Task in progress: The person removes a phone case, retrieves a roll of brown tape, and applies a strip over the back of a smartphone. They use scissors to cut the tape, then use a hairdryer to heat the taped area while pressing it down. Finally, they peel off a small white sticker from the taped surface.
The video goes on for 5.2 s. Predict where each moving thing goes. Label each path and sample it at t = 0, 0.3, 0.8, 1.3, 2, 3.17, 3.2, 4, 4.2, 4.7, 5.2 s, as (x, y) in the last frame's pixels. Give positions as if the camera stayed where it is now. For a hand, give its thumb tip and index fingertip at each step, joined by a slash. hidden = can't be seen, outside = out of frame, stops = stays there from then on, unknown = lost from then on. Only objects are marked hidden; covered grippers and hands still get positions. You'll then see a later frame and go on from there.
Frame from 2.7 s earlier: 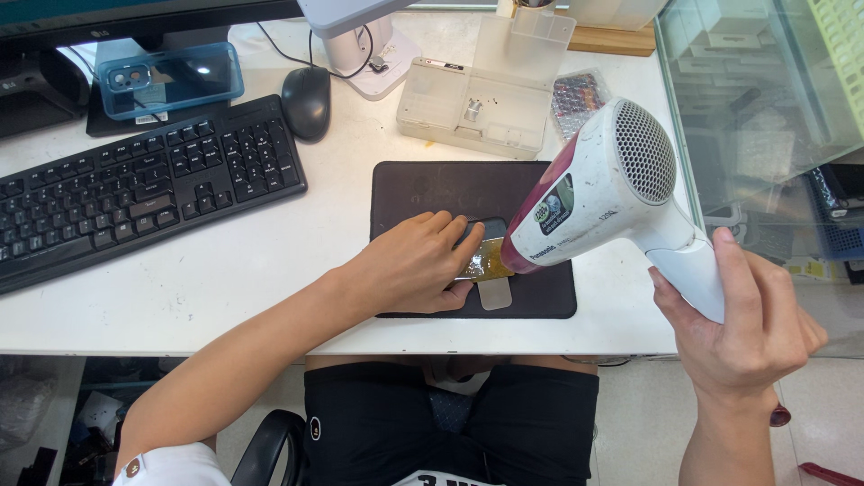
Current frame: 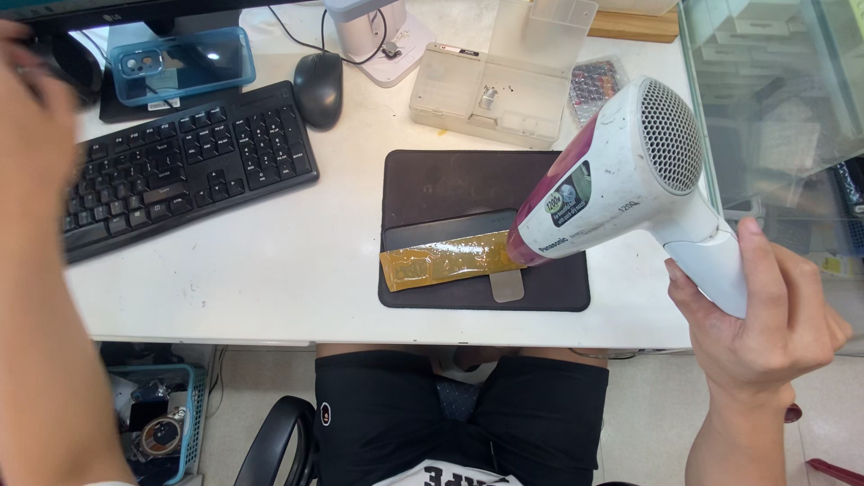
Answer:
right hand: (675, 255)/(743, 224) (676, 255)/(745, 221) (670, 258)/(737, 222) (676, 262)/(736, 228) (664, 250)/(718, 215) (676, 248)/(737, 218) (677, 251)/(736, 220) (674, 254)/(739, 217) (672, 255)/(737, 220) (672, 249)/(738, 214) (666, 243)/(731, 208)

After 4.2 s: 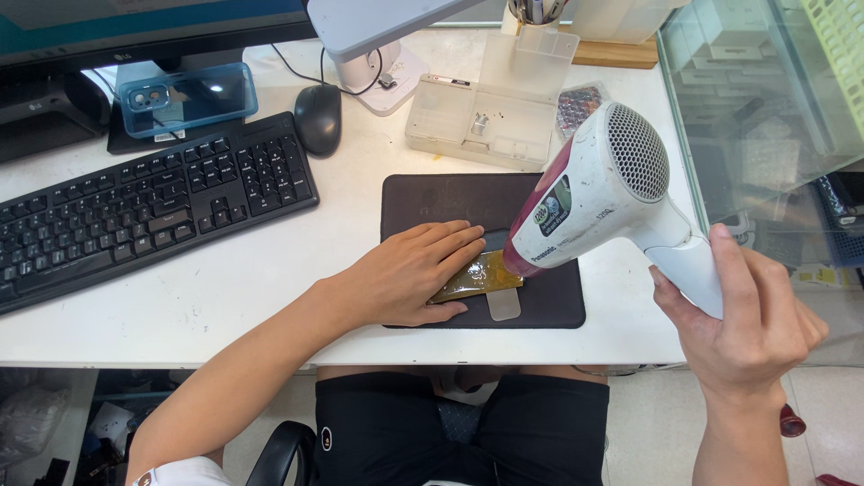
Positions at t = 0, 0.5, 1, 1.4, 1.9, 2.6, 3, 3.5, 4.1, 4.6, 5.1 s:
white and magenta hair dryer: (605, 192) (605, 187) (600, 183) (565, 181) (551, 182) (244, 277) (156, 133) (197, 79) (188, 93) stops
dark smartphone with brown tape strip: (473, 271) (473, 271) (473, 271) (473, 271) (473, 271) (473, 271) (473, 271) (473, 271) (473, 271) (450, 226) (474, 236)
thin metal pry card: (504, 304) (504, 304) (504, 304) (504, 304) (504, 304) (504, 304) (504, 304) (504, 304) (504, 304) (504, 304) (513, 267)
left hand: (465, 309)/(477, 240) (461, 311)/(477, 246) (456, 307)/(467, 245) (444, 317)/(444, 254) (429, 324)/(433, 256) (172, 400)/(183, 348) (60, 138)/(92, 143) (127, 64)/(142, 90) (292, 377)/(288, 356) (468, 276)/(454, 214) (491, 281)/(468, 222)
right hand: (658, 265)/(716, 230) (658, 259)/(717, 225) (652, 253)/(709, 219) (626, 247)/(678, 212) (611, 258)/(653, 219) (326, 336)/(325, 285) (169, 231)/(207, 178) (169, 146)/(222, 136) (368, 186)/(363, 144) (493, 301)/(526, 276) (522, 288)/(532, 267)

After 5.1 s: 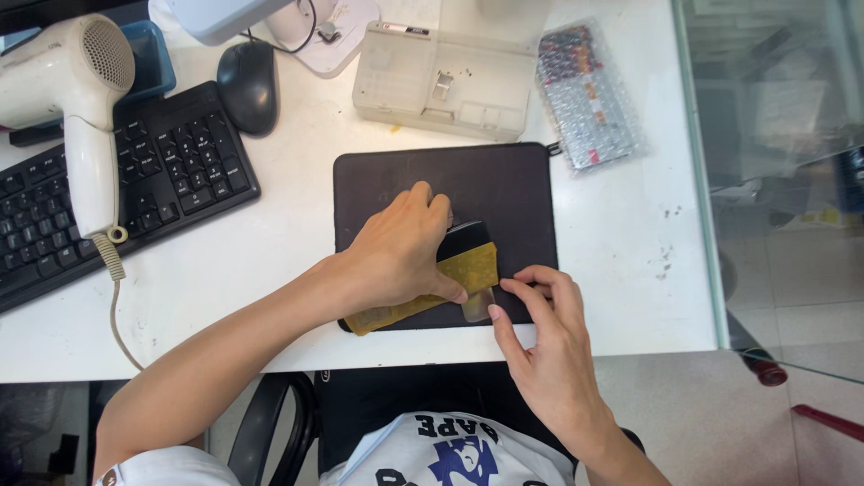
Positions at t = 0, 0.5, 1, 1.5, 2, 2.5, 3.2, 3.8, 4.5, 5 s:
dark smartphone with brown tape strip: (425, 281) (455, 254) (448, 266) (444, 271) (442, 273) (436, 271) (440, 236) (443, 279) stops
thin metal pry card: (478, 305) (528, 227) (504, 238) (502, 248) (498, 252) (493, 247) (483, 284) stops
left hand: (460, 307)/(433, 236) (472, 221)/(471, 211) (447, 229)/(449, 219) (447, 232)/(449, 224) (445, 229)/(450, 220) (446, 226)/(445, 213) (462, 250)/(450, 172) (469, 310)/(487, 252) (631, 405)/(643, 390) (593, 376)/(597, 365)
right hand: (495, 315)/(508, 287) (525, 247)/(511, 255) (496, 240)/(493, 263) (497, 253)/(491, 275) (496, 255)/(495, 279) (502, 251)/(488, 236) (513, 357)/(511, 334) (545, 422)/(517, 371) (599, 279)/(597, 268) (594, 284)/(598, 284)

